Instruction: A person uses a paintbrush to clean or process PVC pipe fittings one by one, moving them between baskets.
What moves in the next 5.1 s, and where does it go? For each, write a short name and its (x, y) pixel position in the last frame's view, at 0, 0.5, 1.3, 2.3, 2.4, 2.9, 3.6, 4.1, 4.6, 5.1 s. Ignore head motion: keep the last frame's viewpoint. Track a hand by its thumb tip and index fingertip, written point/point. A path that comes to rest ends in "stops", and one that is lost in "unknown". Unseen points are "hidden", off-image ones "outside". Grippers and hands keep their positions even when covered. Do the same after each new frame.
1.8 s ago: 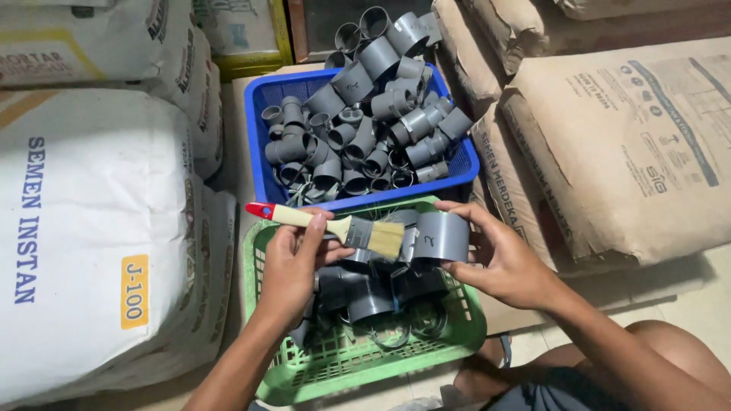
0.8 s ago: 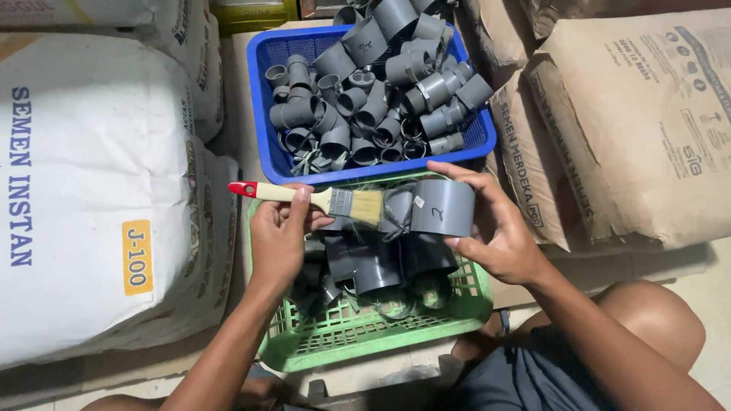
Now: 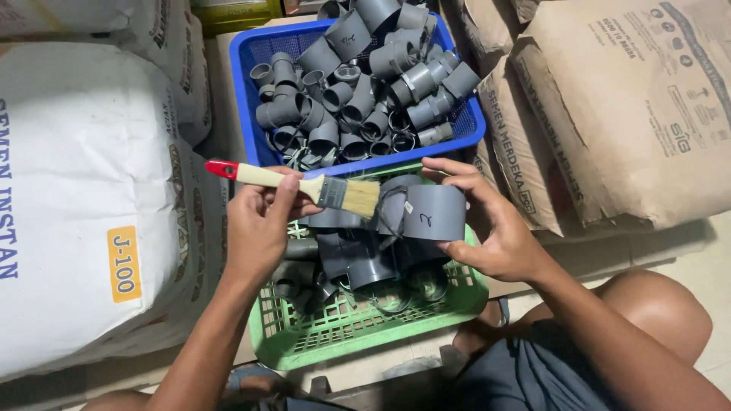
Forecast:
paintbrush with cream and red handle: (297, 185) (307, 205) (300, 206) (313, 203) (313, 201) (317, 196) (299, 200) (322, 200) (322, 188) (310, 188)
tied bunch of gray PVC fittings: (402, 212) (400, 221) (401, 211) (407, 205) (401, 208) (399, 210) (400, 193) (398, 217) (399, 216) (398, 205)
left hand: (290, 176)/(301, 175) (297, 197)/(311, 195) (296, 201)/(306, 197) (313, 192)/(317, 194) (312, 194)/(315, 195) (308, 183)/(318, 186) (299, 198)/(292, 200) (331, 196)/(329, 192) (321, 183)/(325, 179) (315, 183)/(317, 182)
right hand: (439, 243)/(442, 193) (428, 251)/(429, 198) (429, 244)/(433, 185) (439, 231)/(442, 175) (436, 235)/(438, 178) (423, 237)/(427, 184) (446, 214)/(456, 162) (432, 244)/(432, 186) (431, 243)/(426, 191) (436, 230)/(437, 177)

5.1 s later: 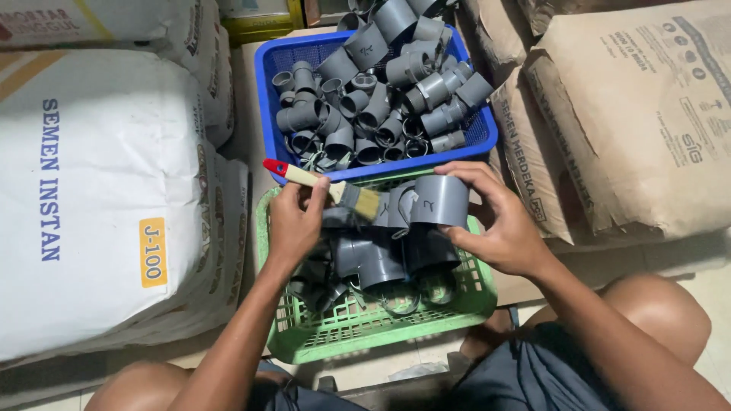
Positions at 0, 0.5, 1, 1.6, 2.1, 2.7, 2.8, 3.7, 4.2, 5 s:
paintbrush with cream and red handle: (323, 186) (317, 183) (340, 188) (336, 199) (320, 186) (329, 191) (337, 195) (324, 194) (333, 197) (333, 192)
tied bunch of gray PVC fittings: (407, 204) (402, 204) (408, 213) (403, 218) (399, 215) (397, 218) (397, 216) (393, 220) (398, 222) (399, 223)
left hand: (328, 182)/(330, 181) (322, 177)/(312, 185) (341, 184)/(341, 184) (335, 195)/(333, 194) (317, 181)/(320, 181) (335, 190)/(337, 183) (345, 194)/(348, 188) (329, 193)/(331, 190) (334, 194)/(337, 191) (333, 188)/(339, 184)
right hand: (443, 229)/(446, 178) (438, 232)/(441, 182) (441, 240)/(435, 191) (437, 245)/(433, 196) (436, 245)/(430, 197) (431, 246)/(423, 197) (430, 243)/(422, 195) (431, 251)/(423, 204) (431, 252)/(424, 205) (430, 254)/(421, 210)

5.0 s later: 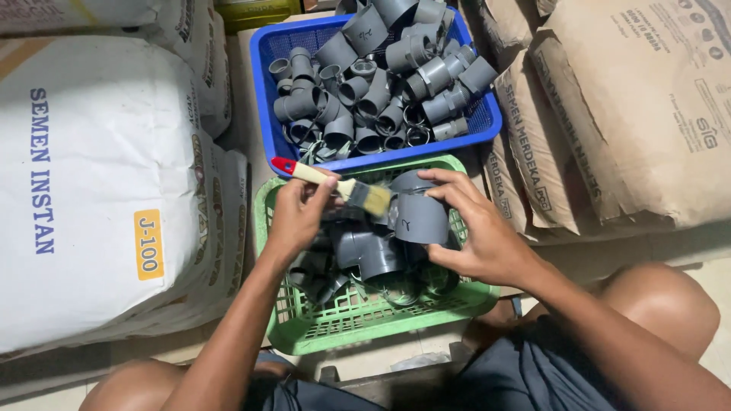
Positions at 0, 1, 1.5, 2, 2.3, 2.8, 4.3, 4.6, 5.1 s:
paintbrush with cream and red handle: (332, 184) (323, 173) (423, 207) (443, 197) (465, 175) (630, 110) (443, 193) (431, 195) (423, 206)
tied bunch of gray PVC fittings: (400, 215) (397, 203) (434, 194) (432, 203) (430, 202) (443, 139) (325, 199) (321, 195) (317, 194)
left hand: (332, 179)/(339, 175) (332, 169)/(322, 180) (439, 208)/(449, 203) (448, 197)/(463, 154) (442, 230)/(450, 164) (405, 162)/(414, 101) (289, 202)/(305, 176) (287, 195)/(303, 164) (283, 188)/(302, 159)
right hand: (432, 247)/(423, 202) (445, 233)/(434, 179) (449, 220)/(430, 170) (436, 210)/(433, 215) (465, 189)/(458, 202) (605, 154)/(549, 146) (447, 193)/(425, 186) (434, 195)/(415, 190) (426, 207)/(411, 206)

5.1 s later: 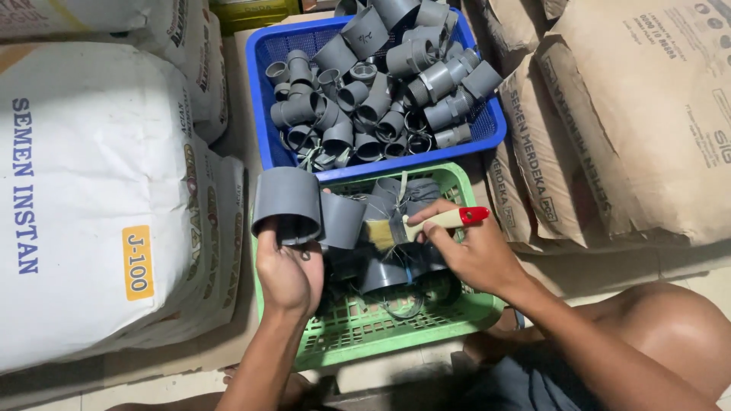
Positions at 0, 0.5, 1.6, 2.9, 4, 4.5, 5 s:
paintbrush with cream and red handle: (425, 225) (437, 215) (466, 212) (405, 243) (441, 223) (470, 183) (466, 191)
tied bunch of gray PVC fittings: (314, 213) (317, 213) (324, 211) (326, 219) (347, 218) (356, 218) (355, 216)
left hand: (279, 208)/(298, 177) (279, 209)/(302, 183) (278, 204)/(303, 178) (286, 209)/(314, 184) (322, 219)/(330, 207) (334, 222)/(337, 207) (334, 221)/(338, 208)
right hand: (428, 226)/(412, 225) (439, 215)/(415, 211) (461, 214)/(448, 203) (402, 247)/(389, 241) (456, 200)/(432, 210) (493, 178)/(465, 176) (492, 182)/(463, 187)

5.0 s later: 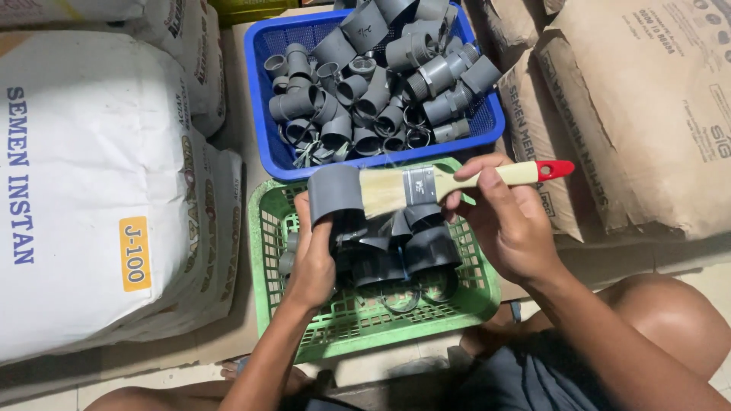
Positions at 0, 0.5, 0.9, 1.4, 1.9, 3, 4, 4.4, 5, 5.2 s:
paintbrush with cream and red handle: (463, 182) (460, 189) (458, 189) (442, 206) (450, 186) (473, 203) (423, 255) (422, 260) (396, 276) (408, 267)
left hand: (331, 212)/(335, 199) (323, 207)/(332, 200) (331, 209)/(336, 199) (332, 208)/(335, 199) (329, 210)/(331, 198) (345, 213)/(325, 199) (345, 213)/(333, 201) (344, 213)/(330, 201) (339, 209)/(324, 197) (351, 213)/(322, 200)
right hand: (489, 173)/(460, 178) (478, 177)/(451, 184) (466, 177)/(440, 179) (448, 191)/(427, 200) (451, 183)/(432, 182) (485, 184)/(465, 200) (405, 273)/(394, 250) (408, 278)/(388, 246) (391, 290)/(363, 275) (392, 277)/(371, 256)

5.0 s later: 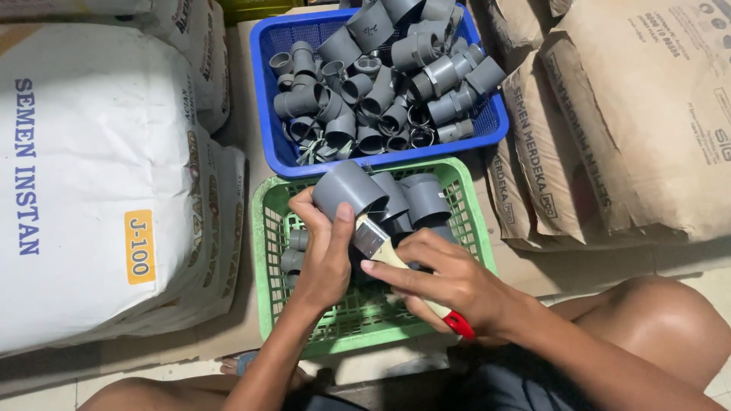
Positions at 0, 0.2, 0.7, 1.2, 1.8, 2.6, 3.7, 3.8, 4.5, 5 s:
paintbrush with cream and red handle: (402, 272) (414, 263) (434, 253) (464, 250) (452, 228) (461, 217) (447, 231) (452, 223) (452, 215) (487, 185)
tied bunch of gray PVC fittings: (361, 195) (360, 197) (366, 198) (362, 199) (337, 215) (338, 217) (346, 213) (353, 214) (323, 211) (367, 156)
left hand: (346, 205)/(330, 193) (357, 209)/(328, 196) (368, 215)/(338, 197) (365, 215)/(328, 196) (307, 219)/(319, 187) (319, 227)/(340, 188) (324, 223)/(335, 193) (332, 226)/(339, 197) (282, 215)/(294, 186) (328, 142)/(348, 122)
right hand: (397, 285)/(370, 270) (398, 273)/(378, 251) (415, 260)/(394, 239) (452, 237)/(430, 257) (454, 215)/(418, 224) (468, 197)/(432, 211) (465, 203)/(417, 225) (470, 192)/(422, 217) (450, 201)/(420, 207) (471, 171)/(451, 178)

